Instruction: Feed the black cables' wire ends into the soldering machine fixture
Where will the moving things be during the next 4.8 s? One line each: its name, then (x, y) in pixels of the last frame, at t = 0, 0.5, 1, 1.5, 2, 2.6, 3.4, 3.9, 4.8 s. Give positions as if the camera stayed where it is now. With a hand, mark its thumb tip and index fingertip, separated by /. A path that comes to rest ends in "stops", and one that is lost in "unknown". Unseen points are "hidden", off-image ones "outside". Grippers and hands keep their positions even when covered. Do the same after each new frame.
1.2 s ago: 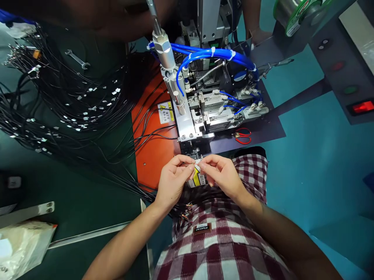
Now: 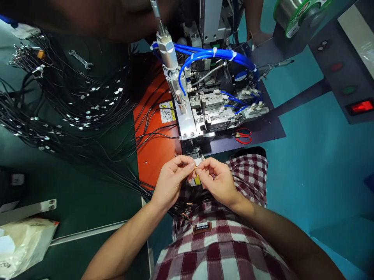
black cable with stripped wire ends: (146, 184) (147, 182) (147, 181) (149, 178) (149, 178) (149, 177) (149, 180) (150, 186) (145, 177)
left hand: (197, 163)/(195, 165) (202, 170)/(201, 166) (200, 168)/(199, 170) (198, 163)/(197, 168) (197, 163)/(196, 167) (196, 163)/(195, 167) (201, 169)/(199, 167) (200, 165)/(197, 164) (186, 154)/(195, 150)
right hand: (197, 169)/(199, 173) (201, 170)/(204, 173) (195, 173)/(198, 177) (199, 165)/(201, 167) (198, 164)/(201, 167) (198, 164)/(201, 167) (200, 165)/(203, 171) (205, 161)/(206, 166) (201, 147)/(202, 151)

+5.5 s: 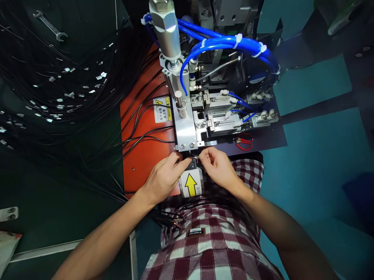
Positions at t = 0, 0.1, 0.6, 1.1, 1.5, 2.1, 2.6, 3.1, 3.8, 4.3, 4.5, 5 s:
right hand: (201, 155)/(201, 161) (201, 155)/(201, 161) (201, 155)/(201, 159) (201, 155)/(201, 159) (200, 155)/(200, 158) (199, 155)/(199, 157) (202, 155)/(201, 159) (203, 155)/(202, 157) (201, 155)/(199, 157) (204, 156)/(205, 160) (197, 164)/(199, 167) (200, 158)/(201, 161)

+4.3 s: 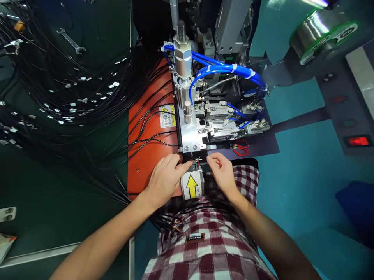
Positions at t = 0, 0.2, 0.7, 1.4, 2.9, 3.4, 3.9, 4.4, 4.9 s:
black cable with stripped wire ends: (133, 196) (133, 194) (134, 194) (134, 193) (141, 194) (140, 195) (146, 178) (138, 178) (137, 177)
left hand: (182, 167)/(191, 161) (182, 167)/(190, 160) (182, 167)/(191, 161) (181, 168)/(191, 161) (188, 169)/(196, 160) (183, 170)/(193, 162) (165, 174)/(171, 168) (162, 175)/(169, 160) (165, 179)/(172, 163)
right hand: (204, 158)/(205, 163) (198, 165)/(199, 169) (200, 160)/(201, 163) (202, 155)/(203, 161) (200, 156)/(201, 160) (205, 155)/(203, 159) (200, 156)/(200, 160) stops

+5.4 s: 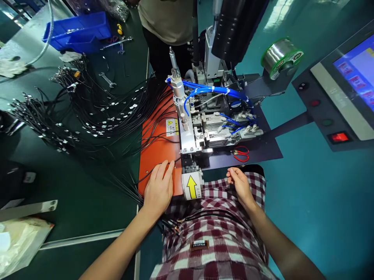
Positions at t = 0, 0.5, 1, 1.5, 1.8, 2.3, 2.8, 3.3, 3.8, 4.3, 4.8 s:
black cable with stripped wire ends: (146, 177) (147, 156) stops
black cable with stripped wire ends: hidden hidden (149, 208) (147, 206) (160, 190) (151, 193) (148, 194) (152, 195) (149, 187) stops
left hand: (169, 174)/(173, 160) (157, 209)/(161, 210) (146, 212)/(146, 219) (146, 208)/(152, 211) (158, 194)/(164, 191) (151, 218)/(156, 194) (141, 198)/(144, 196) (190, 189)/(194, 178) (198, 177)/(196, 178) (197, 177)/(193, 179) (199, 178)/(194, 181)
right hand: (229, 167)/(228, 170) (232, 173)/(232, 176) (224, 177)/(225, 182) (214, 183)/(215, 187) (194, 194)/(192, 182) (192, 184)/(193, 189) (193, 213)/(190, 206) (198, 183)/(197, 180) (203, 171)/(203, 173) (195, 175)/(198, 181) (201, 172)/(203, 175)

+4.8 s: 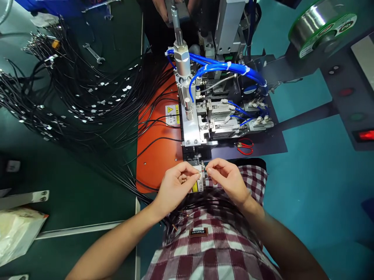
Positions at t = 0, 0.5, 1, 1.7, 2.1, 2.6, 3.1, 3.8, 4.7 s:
black cable with stripped wire ends: (148, 187) (148, 186) (148, 187) (150, 188) (150, 185) (141, 190) stops
left hand: (204, 174)/(198, 177) (201, 173)/(202, 175) (201, 172)/(200, 175) (201, 178)/(202, 170) (197, 173)/(199, 176) (192, 168)/(192, 173) (195, 170)/(194, 174) (198, 171)/(197, 173) (198, 177)/(194, 179)
right hand: (206, 168)/(208, 171) (207, 173)/(203, 168) (207, 177)/(201, 168) (203, 173)/(205, 176) (201, 176)/(202, 180) (190, 175)/(191, 179) (195, 174)/(196, 175) (201, 175)/(199, 175) (201, 174)/(203, 179)

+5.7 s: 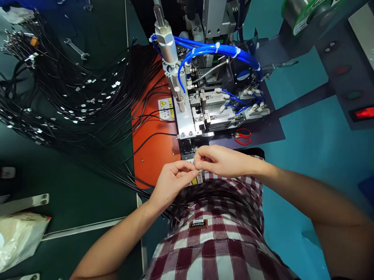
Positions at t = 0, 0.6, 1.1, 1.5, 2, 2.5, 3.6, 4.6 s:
black cable with stripped wire ends: (144, 183) (143, 182) (143, 182) (143, 183) (143, 182) (143, 182) (144, 183) (152, 185)
left hand: (199, 171)/(197, 173) (192, 162)/(190, 165) (192, 162)/(189, 165) (190, 163)/(188, 166) (189, 163)/(187, 165) (191, 163)/(188, 166) (192, 162)/(190, 167) (199, 167)/(197, 171)
right hand: (198, 164)/(200, 169) (193, 162)/(195, 164) (192, 162)/(193, 164) (191, 162)/(193, 164) (191, 163)/(194, 166) (191, 161)/(194, 164) (197, 160)/(196, 162) (203, 168)/(204, 175)

